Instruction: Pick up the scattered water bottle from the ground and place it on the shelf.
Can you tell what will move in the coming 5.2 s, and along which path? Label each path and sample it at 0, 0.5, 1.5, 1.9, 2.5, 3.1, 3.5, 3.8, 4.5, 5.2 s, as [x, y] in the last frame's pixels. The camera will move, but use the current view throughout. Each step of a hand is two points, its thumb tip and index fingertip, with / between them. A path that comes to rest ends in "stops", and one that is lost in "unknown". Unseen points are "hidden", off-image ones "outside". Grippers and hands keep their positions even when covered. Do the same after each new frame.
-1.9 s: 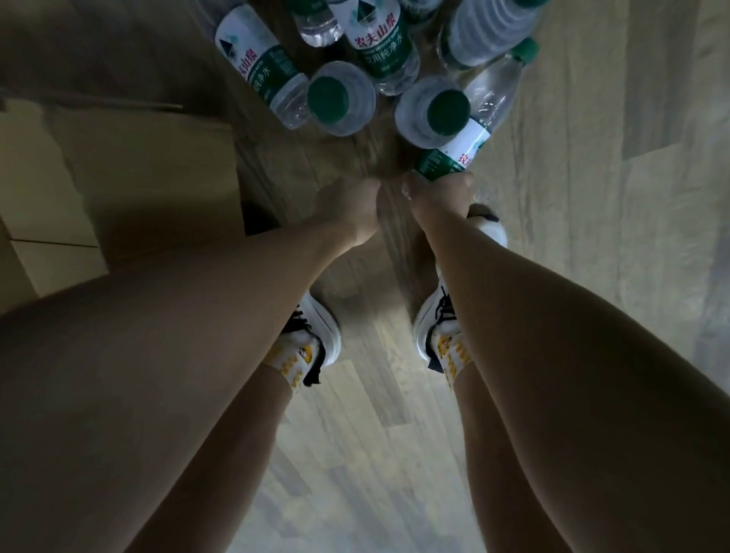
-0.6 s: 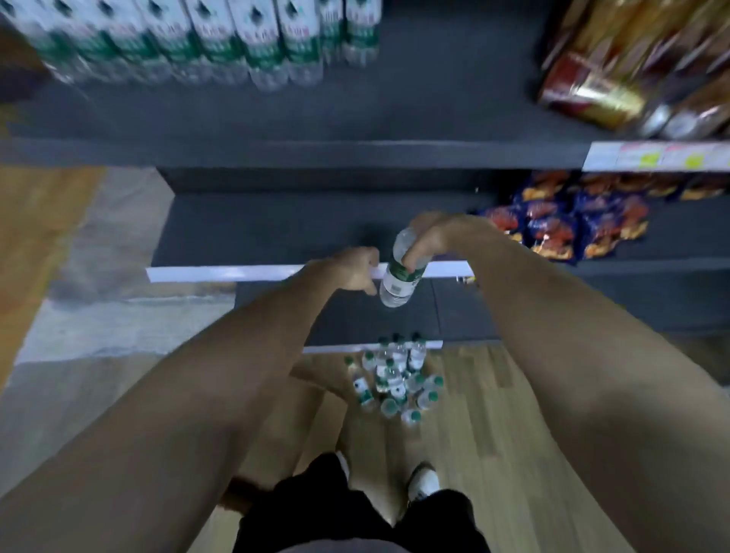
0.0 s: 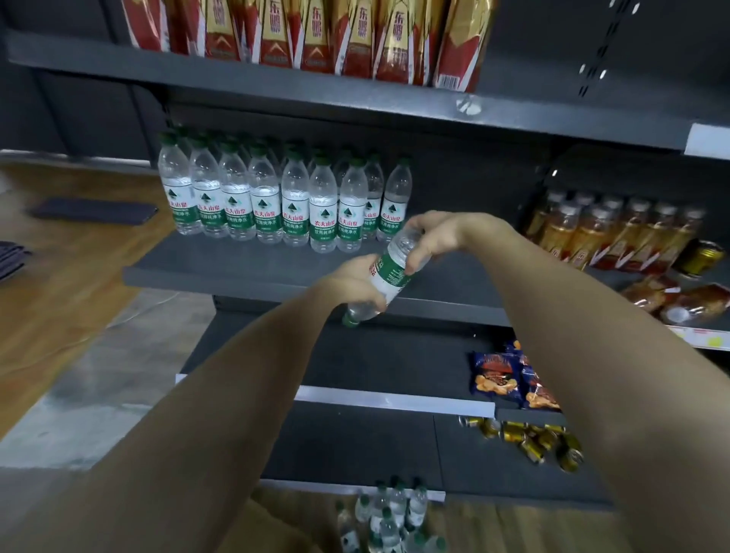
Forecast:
green-capped water bottle: [382, 277] [335, 257] [196, 215] [205, 212] [205, 207] [167, 200] [162, 197] [166, 197] [163, 194] [176, 216]
left hand: [385, 310]/[387, 275] [322, 258]/[331, 238] [189, 215]/[204, 195] [207, 207]/[220, 181] [221, 191]/[191, 163] [182, 182]/[157, 158] [184, 180]/[159, 159] [173, 185]/[158, 157] [157, 205]/[155, 204] [319, 303]/[314, 282]
right hand: [412, 274]/[402, 248] [410, 263]/[406, 243] [255, 236]/[253, 226] [252, 225]/[250, 217] [243, 224]/[245, 210] [210, 217]/[212, 210] [196, 212]/[200, 210] [195, 212]/[199, 209] [205, 228]/[207, 225] [338, 318]/[335, 312]

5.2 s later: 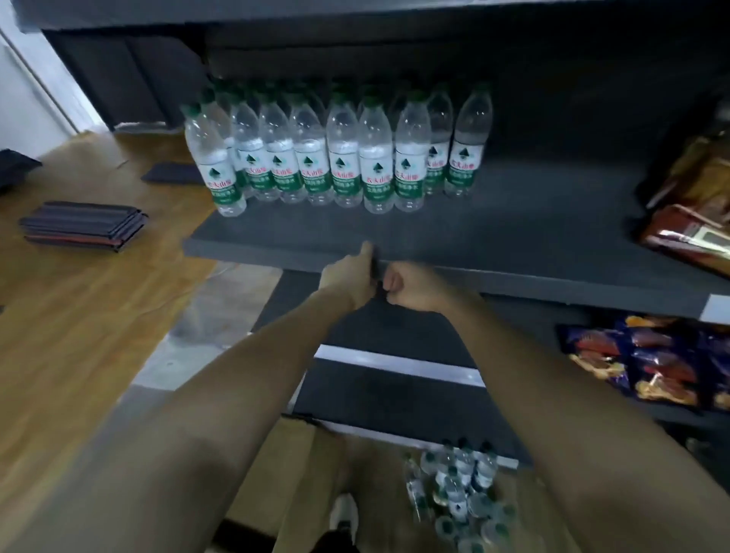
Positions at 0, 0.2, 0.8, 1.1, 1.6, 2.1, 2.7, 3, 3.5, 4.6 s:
green-capped water bottle: [446, 528] [446, 528] [446, 528] [446, 528] [444, 528] [445, 535] [458, 456] [425, 367] [368, 274] [260, 185]
left hand: [370, 279]/[366, 255] [391, 320]/[376, 265] [423, 472]/[424, 457] [429, 522]/[429, 508] [425, 523]/[426, 514] [430, 515]/[429, 506] [410, 414]/[406, 412] [389, 376]/[387, 344] [387, 295]/[376, 259] [270, 195]/[247, 135]
right hand: [391, 298]/[388, 291] [432, 356]/[431, 355] [458, 488]/[463, 488] [452, 546]/[457, 540] [443, 531]/[450, 517] [446, 530]/[447, 518] [452, 443]/[444, 429] [417, 329]/[422, 325] [374, 226]/[375, 194] [303, 197]/[301, 192]

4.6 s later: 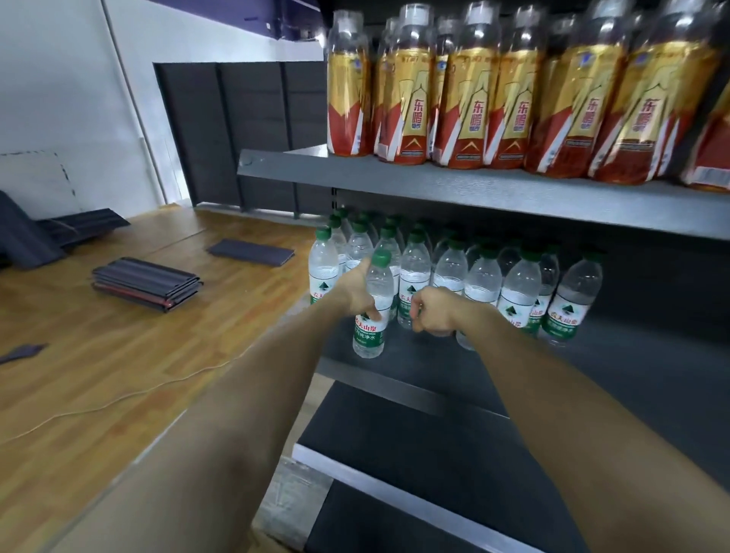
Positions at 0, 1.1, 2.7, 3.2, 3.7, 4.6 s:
green-capped water bottle: [373, 308] [350, 282] [356, 280] stops
left hand: [384, 320]/[369, 261] [348, 281]/[359, 242] [401, 424]/[399, 413] unknown
right hand: [415, 328]/[413, 322] [387, 296]/[384, 293] [442, 458]/[442, 458] outside outside outside

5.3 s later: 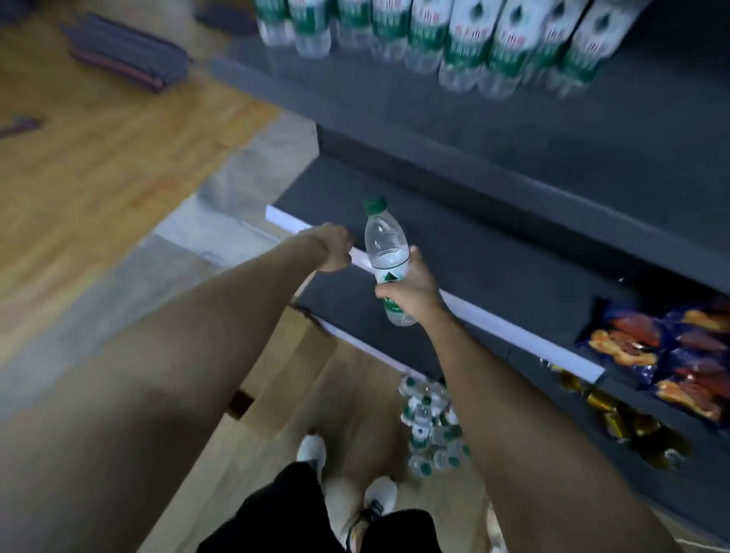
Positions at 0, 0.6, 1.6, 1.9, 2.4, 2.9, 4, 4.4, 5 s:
green-capped water bottle: [390, 262] [431, 81] outside outside outside outside outside stops
left hand: [341, 256]/[343, 256] [402, 46]/[425, 6] outside outside outside outside [361, 138]/[362, 133] [389, 310]/[390, 302] [394, 435]/[391, 434]
right hand: [379, 292]/[395, 264] [399, 130]/[437, 62] [386, 58]/[423, 10] [379, 46]/[410, 7] [375, 32]/[385, 15] [367, 24]/[375, 14] [400, 201]/[411, 207] [405, 337]/[410, 340] [406, 459]/[415, 459]

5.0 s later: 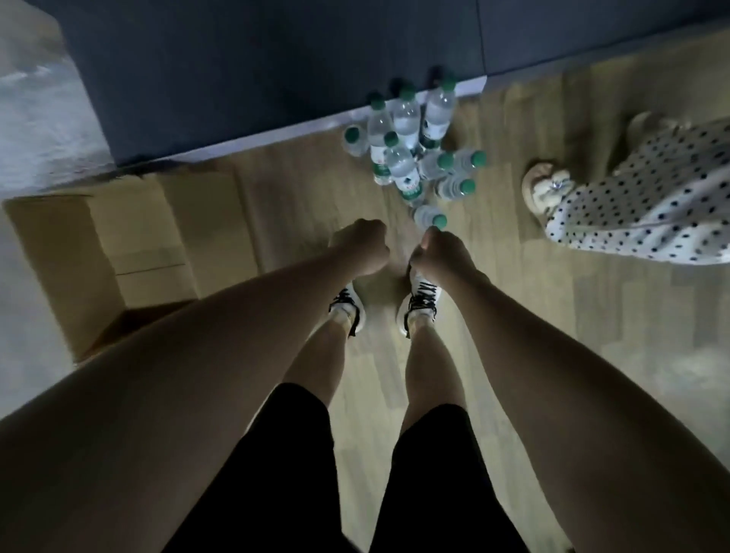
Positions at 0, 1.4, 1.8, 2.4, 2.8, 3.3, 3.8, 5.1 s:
green-capped water bottle: [429, 218] [500, 202] hidden hidden hidden hidden hidden hidden
right hand: [416, 260]/[426, 246] [510, 178]/[484, 116] unknown

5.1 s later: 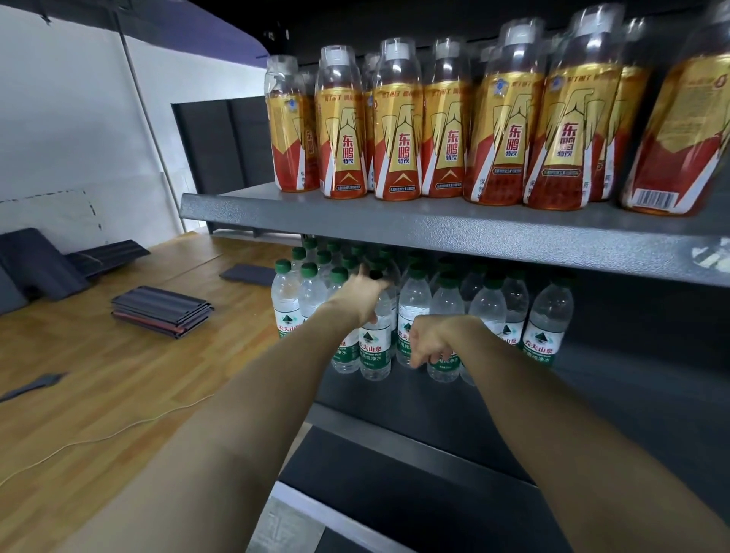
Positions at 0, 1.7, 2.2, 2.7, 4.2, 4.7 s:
left hand: [369, 321]/[387, 281] outside outside outside outside outside
right hand: [414, 365]/[421, 358] outside outside outside outside outside

